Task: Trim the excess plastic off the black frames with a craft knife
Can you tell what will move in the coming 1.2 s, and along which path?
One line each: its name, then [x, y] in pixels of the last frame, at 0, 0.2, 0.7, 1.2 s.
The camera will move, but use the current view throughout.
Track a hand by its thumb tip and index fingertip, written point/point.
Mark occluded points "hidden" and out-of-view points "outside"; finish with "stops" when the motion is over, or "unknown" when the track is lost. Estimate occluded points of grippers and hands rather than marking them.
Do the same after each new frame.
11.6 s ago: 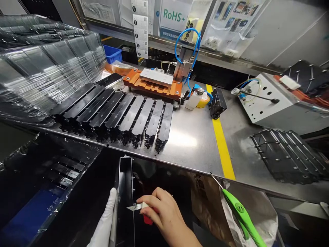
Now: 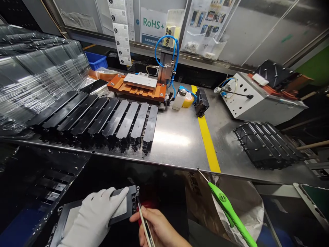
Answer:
craft knife: [145, 225] [148, 201] [150, 197] [149, 207]
left hand: [99, 208]/[125, 188] [97, 213]/[124, 189] [93, 221]/[126, 194] [93, 223]/[128, 195]
right hand: [143, 201]/[129, 219] [145, 203]/[142, 193] [145, 202]/[142, 191] [148, 207]/[143, 203]

